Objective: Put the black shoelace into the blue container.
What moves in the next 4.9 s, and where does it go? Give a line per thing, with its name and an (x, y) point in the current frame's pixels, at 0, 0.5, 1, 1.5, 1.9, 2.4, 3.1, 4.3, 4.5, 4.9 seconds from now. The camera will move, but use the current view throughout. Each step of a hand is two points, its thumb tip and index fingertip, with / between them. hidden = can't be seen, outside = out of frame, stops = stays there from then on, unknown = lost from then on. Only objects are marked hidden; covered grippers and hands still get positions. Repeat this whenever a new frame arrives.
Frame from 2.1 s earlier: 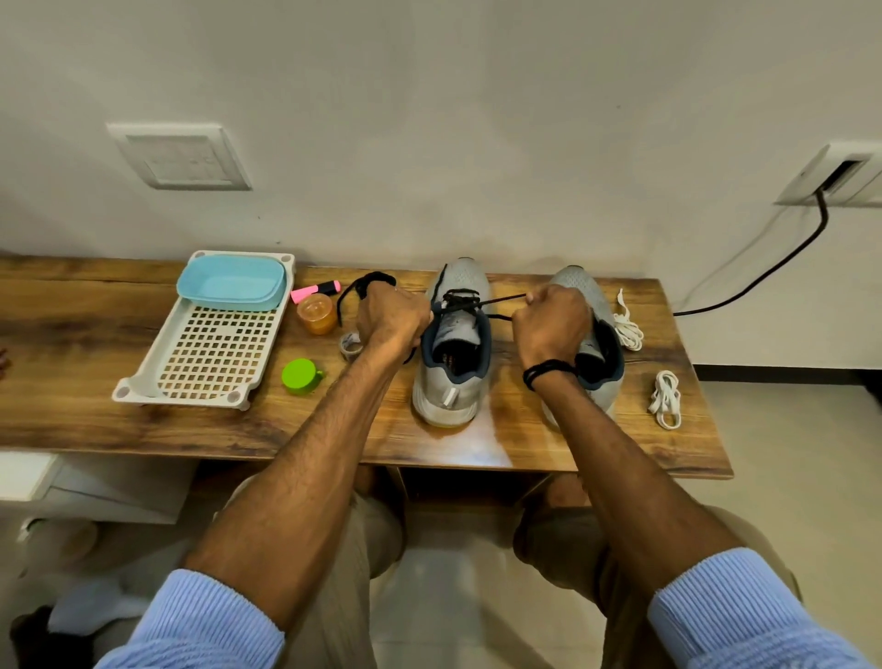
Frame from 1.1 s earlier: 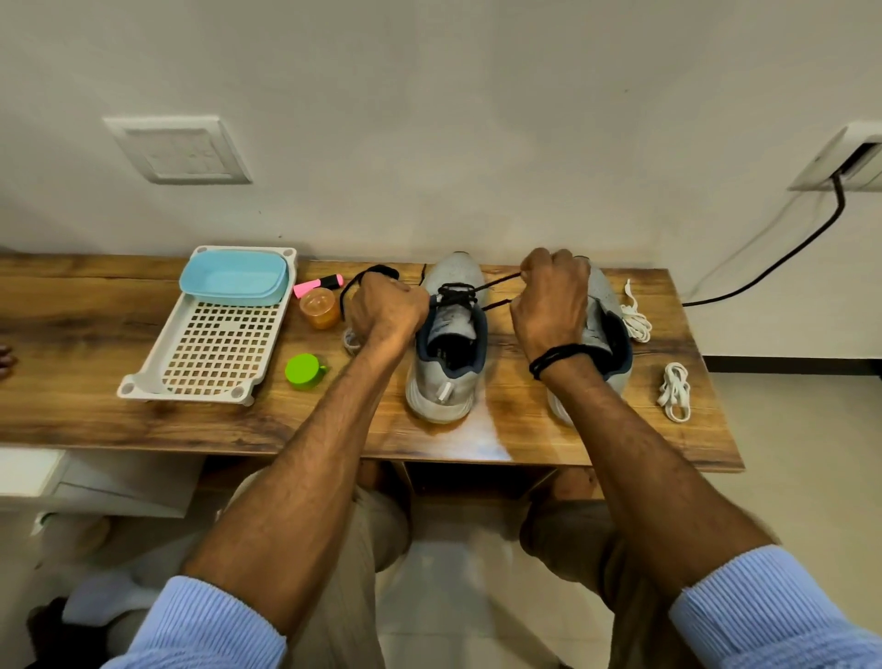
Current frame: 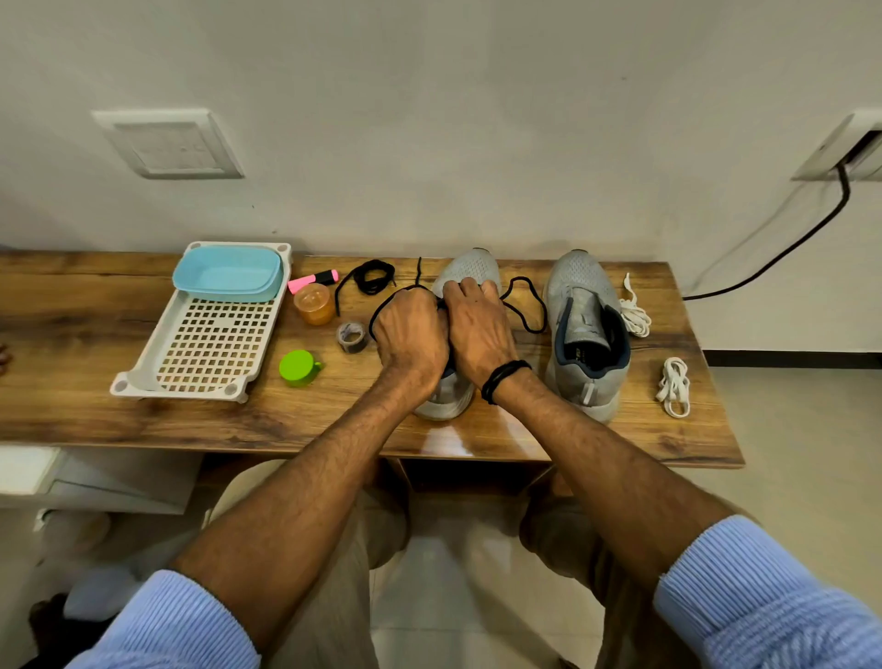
gray sneaker: (452, 338) (452, 339) (454, 336) (459, 336) (467, 340) (468, 338) (482, 343) (488, 337) (484, 336) (473, 335)
black shoelace: (504, 297) (507, 299) (455, 291) (460, 293) (475, 293) (470, 288) (400, 327) (408, 313) (403, 312) (459, 285)
left hand: (429, 303)/(431, 319) (423, 308)/(435, 327) (433, 309)/(435, 309) (440, 302)/(432, 308) (463, 295)/(474, 282) (467, 293)/(458, 291) (474, 307)/(474, 293) (489, 297)/(491, 286) (477, 299)/(469, 293) (400, 272)/(389, 266)
right hand: (451, 305)/(450, 303) (452, 303)/(453, 298) (476, 285)/(481, 269) (540, 248)/(559, 213) (472, 311)/(492, 319) (484, 301)/(495, 320) (491, 306)/(498, 318) (502, 306)/(509, 318) stops

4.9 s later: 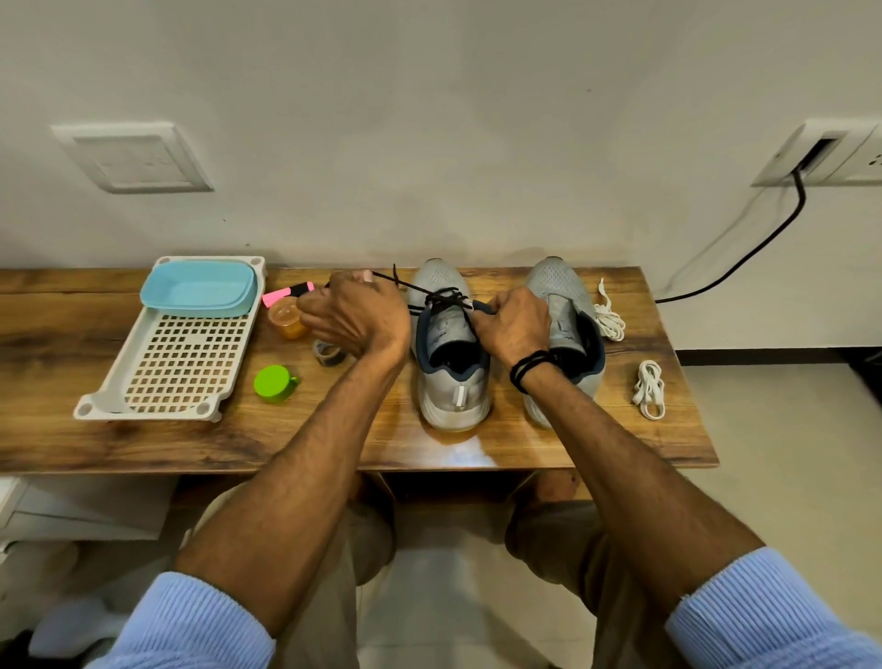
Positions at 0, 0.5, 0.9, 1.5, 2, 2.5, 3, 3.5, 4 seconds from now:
gray sneaker: (451, 345) (467, 348) (469, 348) (467, 350) (448, 342) (442, 347) (441, 350) (444, 346) (434, 353)
black shoelace: (434, 295) (386, 318) (387, 317) (387, 317) (447, 298) (441, 299) (439, 302) (448, 299) (428, 303)
left hand: (374, 284)/(363, 278) (462, 309)/(464, 296) (459, 310)/(461, 296) (461, 315)/(460, 306) (376, 264)/(367, 230) (430, 297)/(413, 294) (421, 311)/(417, 317) (404, 305)/(402, 312) (409, 303)/(409, 310)
right hand: (478, 310)/(488, 327) (477, 312)/(491, 320) (476, 311)/(485, 319) (481, 311)/(479, 306) (478, 314)/(484, 316) (448, 313)/(444, 298) (445, 309)/(446, 305) (502, 292)/(499, 297) (439, 318)/(429, 301)

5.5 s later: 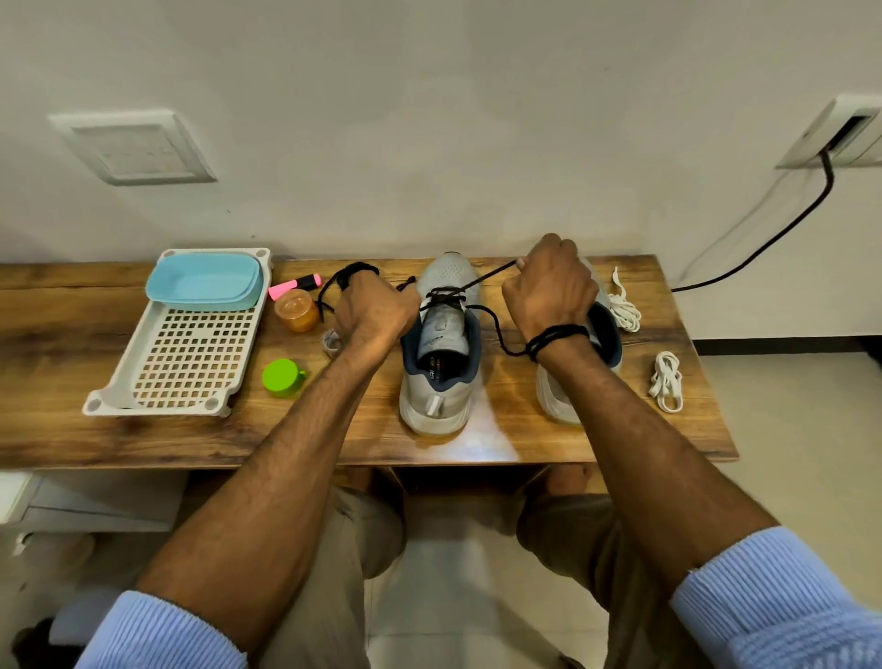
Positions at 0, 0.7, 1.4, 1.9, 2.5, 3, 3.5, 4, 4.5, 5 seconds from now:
black shoelace: (452, 294) (427, 309) (431, 305) (452, 301) (447, 297) (444, 295) (450, 297) (439, 292) (456, 297) (460, 299)
left hand: (411, 294)/(406, 308) (420, 312)/(407, 318) (416, 304)/(410, 321) (417, 305)/(410, 317) (428, 294)/(413, 292) (424, 301)/(427, 294) (446, 304)/(446, 291) (396, 275)/(393, 286) (451, 295)/(448, 283) (444, 299)/(444, 288)
right hand: (533, 269)/(544, 255) (440, 315)/(437, 306) (435, 305)/(440, 304) (511, 233)/(516, 230) (490, 266)/(514, 228) (455, 304)/(474, 310) (461, 309)/(477, 324) (469, 300)/(479, 315) stops

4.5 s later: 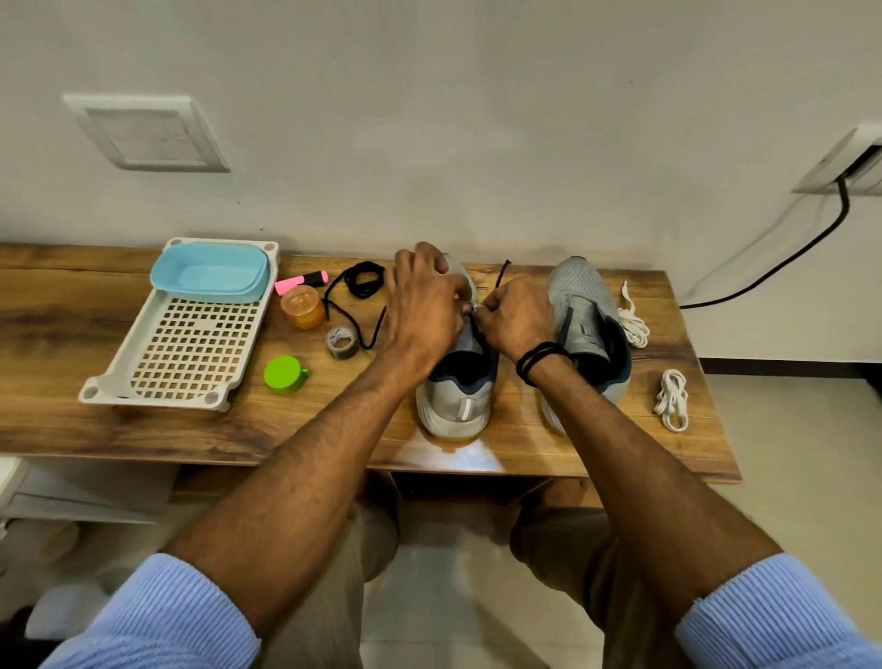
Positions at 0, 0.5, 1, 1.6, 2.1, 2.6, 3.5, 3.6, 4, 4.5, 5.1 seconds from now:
black shoelace: (466, 303) (469, 305) (454, 298) (470, 302) (438, 295) (466, 301) (377, 309) (377, 310) (380, 307) (384, 306) (378, 297)
left hand: (461, 301)/(459, 288) (454, 304)/(453, 293) (394, 278)/(389, 277) (457, 312)/(463, 298) (318, 274)/(304, 279) (466, 308)/(460, 291) (461, 309)/(453, 298) (459, 309)/(455, 299) (456, 313)/(456, 306) (455, 314)/(458, 309) (445, 298)/(438, 315)
right hand: (480, 309)/(484, 323) (481, 310)/(486, 320) (489, 309)/(493, 319) (484, 309)/(491, 317) (486, 308)/(491, 318) (477, 310)/(487, 317) (474, 309)/(483, 311) (473, 309)/(483, 309) (469, 309)/(477, 295) (474, 310)/(475, 302) (467, 307)/(467, 296)

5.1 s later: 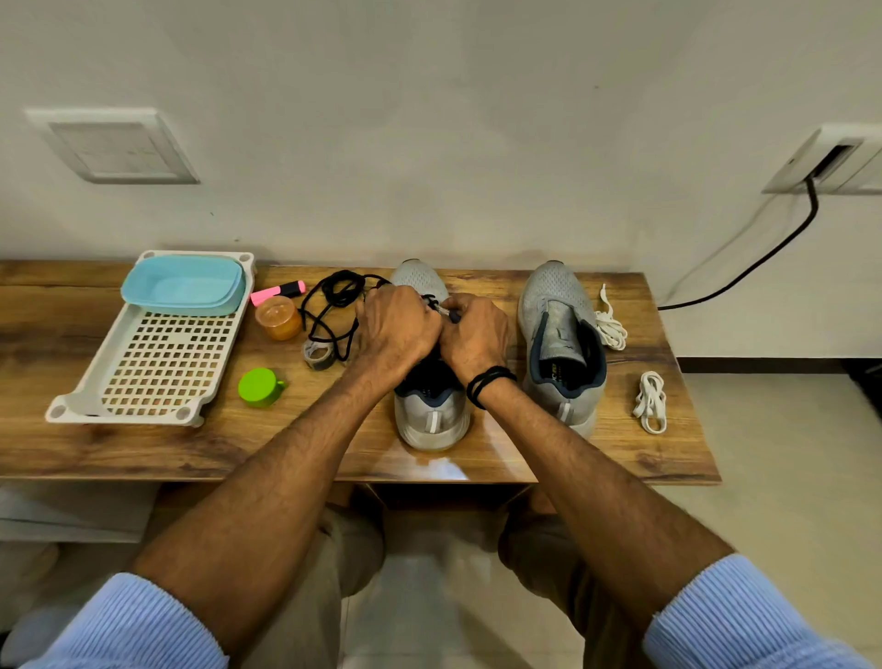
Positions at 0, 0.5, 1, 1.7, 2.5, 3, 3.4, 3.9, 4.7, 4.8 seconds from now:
gray sneaker: (436, 361) (435, 362) (423, 356) (417, 359) (413, 358) (412, 350) (407, 358) (418, 363) (415, 358) (422, 367)
black shoelace: (351, 306) (351, 310) (418, 310) (408, 306) (408, 314) (422, 299) (405, 311) (424, 311) (423, 306) (428, 314)
left hand: (419, 306)/(414, 323) (424, 303)/(411, 309) (383, 281)/(334, 271) (393, 320)/(397, 325) (388, 316)/(387, 316) (374, 306)/(376, 317) (382, 313)/(380, 318) (384, 314)/(378, 321) (379, 311)/(377, 322) (390, 313)/(384, 328)
right hand: (441, 314)/(442, 304) (453, 318)/(453, 312) (437, 315)/(434, 294) (423, 315)/(428, 315) (426, 323)/(421, 306) (507, 279)/(520, 272) (414, 332)/(421, 320) (466, 295)/(481, 270) (498, 295)/(514, 282) (487, 298)/(497, 269)

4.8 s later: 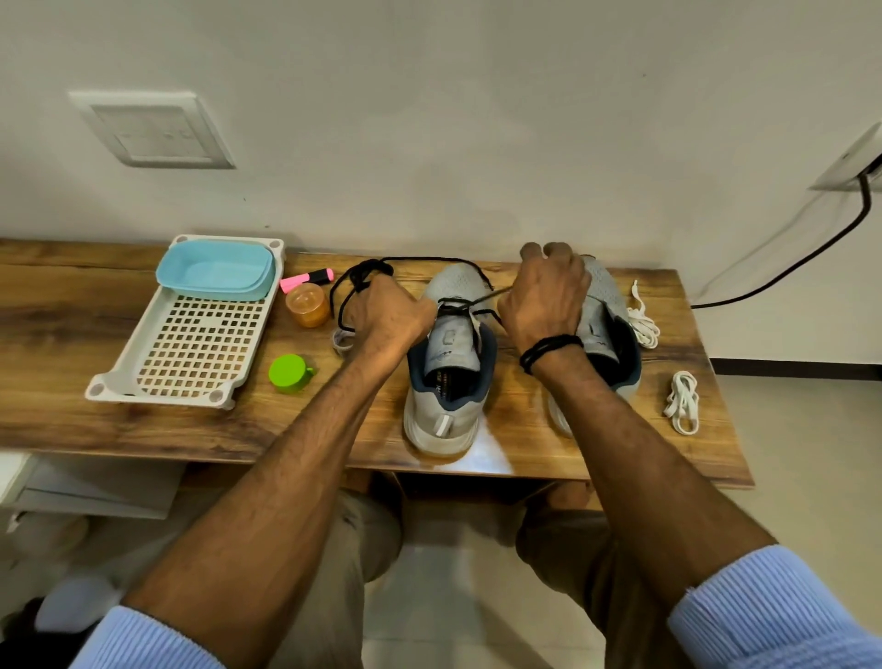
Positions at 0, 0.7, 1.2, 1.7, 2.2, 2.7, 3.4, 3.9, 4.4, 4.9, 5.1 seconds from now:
black shoelace: (459, 306) (437, 310) (438, 309) (452, 304) (456, 305) (463, 308) (454, 302) (470, 305) (471, 306) (459, 302) (477, 309)
left hand: (421, 304)/(415, 319) (441, 315)/(423, 314) (427, 317)/(428, 330) (415, 314)/(421, 326) (431, 298)/(413, 314) (452, 311)/(459, 303) (435, 287)/(426, 303) (461, 308)/(458, 294) (460, 313)/(458, 301) (416, 282)/(405, 255) (463, 312)/(467, 288)
right hand: (520, 292)/(531, 262) (447, 318)/(450, 310) (452, 311)/(451, 315) (530, 237)/(529, 231) (482, 284)/(483, 282) (476, 312)/(478, 314) (480, 309)/(486, 310) (471, 305)/(473, 309) (478, 308)/(477, 311) (489, 304)/(488, 308) (487, 303)/(486, 306)

